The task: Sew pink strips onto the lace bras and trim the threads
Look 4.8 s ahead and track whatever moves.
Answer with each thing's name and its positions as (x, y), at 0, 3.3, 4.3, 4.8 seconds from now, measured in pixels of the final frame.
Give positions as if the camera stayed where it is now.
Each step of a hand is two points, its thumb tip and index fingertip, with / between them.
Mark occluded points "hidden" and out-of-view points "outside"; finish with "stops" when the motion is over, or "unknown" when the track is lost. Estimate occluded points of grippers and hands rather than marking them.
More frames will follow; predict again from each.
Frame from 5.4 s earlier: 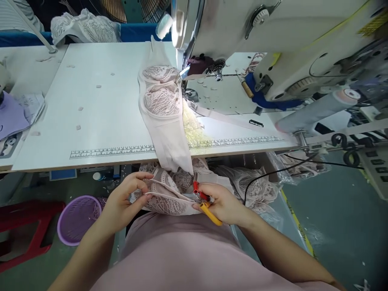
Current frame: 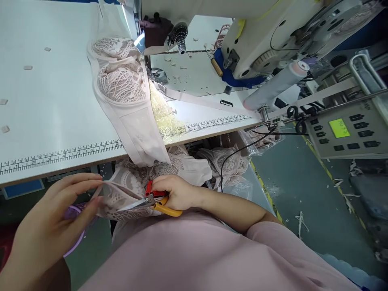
red and yellow handled scissors: (152, 200) (197, 188) (192, 172) (191, 172)
pale pink lace bra: (124, 204) (123, 223) (157, 181) (139, 179)
right hand: (151, 209)/(161, 202) (185, 192)/(189, 190) (184, 174)/(188, 172) (180, 176)/(187, 171)

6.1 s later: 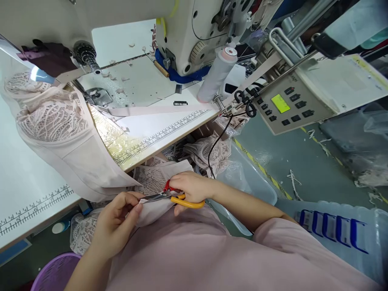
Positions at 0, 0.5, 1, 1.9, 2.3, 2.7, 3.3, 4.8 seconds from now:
red and yellow handled scissors: (168, 194) (172, 195) (172, 196) (166, 200) (173, 200) (173, 200) (169, 201) (150, 226)
pale pink lace bra: (94, 226) (90, 229) (89, 229) (88, 233) (85, 232) (83, 235) (84, 235) (77, 265)
left hand: (138, 204)/(138, 209) (138, 203)/(136, 209) (139, 202)/(137, 208) (135, 212)/(132, 218) (132, 208)/(128, 216) (131, 207)/(126, 214) (136, 208)/(131, 214) (135, 234)/(143, 230)
right hand: (171, 217)/(176, 195) (171, 219)/(179, 197) (171, 216)/(179, 197) (170, 222)/(177, 201) (172, 224)/(181, 201) (172, 218)/(182, 202) (170, 229)/(176, 202) (135, 246)/(158, 224)

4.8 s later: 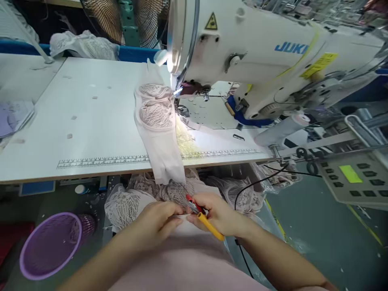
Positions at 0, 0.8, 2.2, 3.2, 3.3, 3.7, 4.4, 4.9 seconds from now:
red and yellow handled scissors: (199, 212) (211, 145) (205, 144) (199, 184) (207, 184) (213, 153) (219, 136) (219, 136)
pale pink lace bra: (133, 209) (81, 136) (136, 170) (185, 204) (202, 215) (196, 200) (171, 182) (289, 254)
left hand: (174, 215)/(179, 218) (90, 170)/(104, 162) (147, 192)/(161, 175) (154, 174)/(159, 156) (170, 175)/(180, 152) (174, 163)/(179, 158) (160, 134)/(158, 129) (196, 161)/(200, 151)
right hand: (184, 219)/(203, 216) (198, 144)/(192, 141) (203, 148)/(205, 143) (199, 199)/(211, 193) (210, 211)/(220, 197) (204, 168)/(212, 166) (178, 166)/(175, 156) (304, 251)/(259, 201)

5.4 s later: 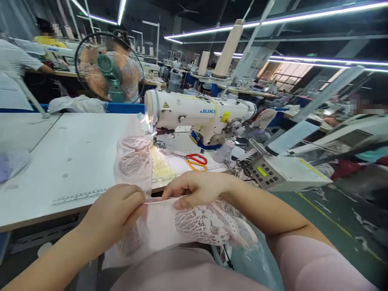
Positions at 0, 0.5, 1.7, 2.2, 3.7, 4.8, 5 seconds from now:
pale pink lace bra: (194, 222) (118, 203) (112, 204) (113, 207) (112, 210) (117, 208) (119, 207)
left hand: (143, 204)/(140, 212) (49, 190)/(47, 199) (66, 192)/(61, 184) (93, 199)/(85, 183) (98, 200)/(87, 184) (53, 192)/(46, 175) (73, 198)/(64, 185)
right hand: (174, 211)/(165, 207) (127, 171)/(139, 161) (97, 205)/(90, 181) (96, 205)/(89, 182) (94, 204)/(86, 179) (106, 196)/(101, 178) (107, 196)/(101, 178)

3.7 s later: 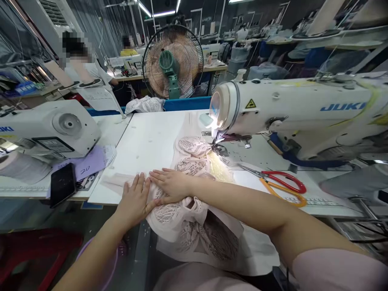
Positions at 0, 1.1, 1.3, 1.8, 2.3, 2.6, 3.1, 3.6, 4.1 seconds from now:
pale pink lace bra: (169, 212) (174, 215) (175, 213) (177, 214) (177, 215) (183, 220) (187, 237) (179, 249) (172, 248)
left hand: (157, 198)/(149, 179) (128, 187)/(123, 170) (140, 194)/(133, 178) (137, 201)/(136, 184) (142, 202)/(138, 187) (126, 220)/(125, 215) (167, 237)/(167, 225) (163, 245)/(162, 227) (140, 247)/(141, 227)
right hand: (155, 204)/(148, 176) (165, 198)/(159, 176) (165, 198)/(159, 176) (165, 200)/(159, 175) (168, 194)/(162, 188) (175, 189)/(168, 192) (196, 206)/(188, 193) (227, 229)/(220, 209) (214, 241)/(202, 224)

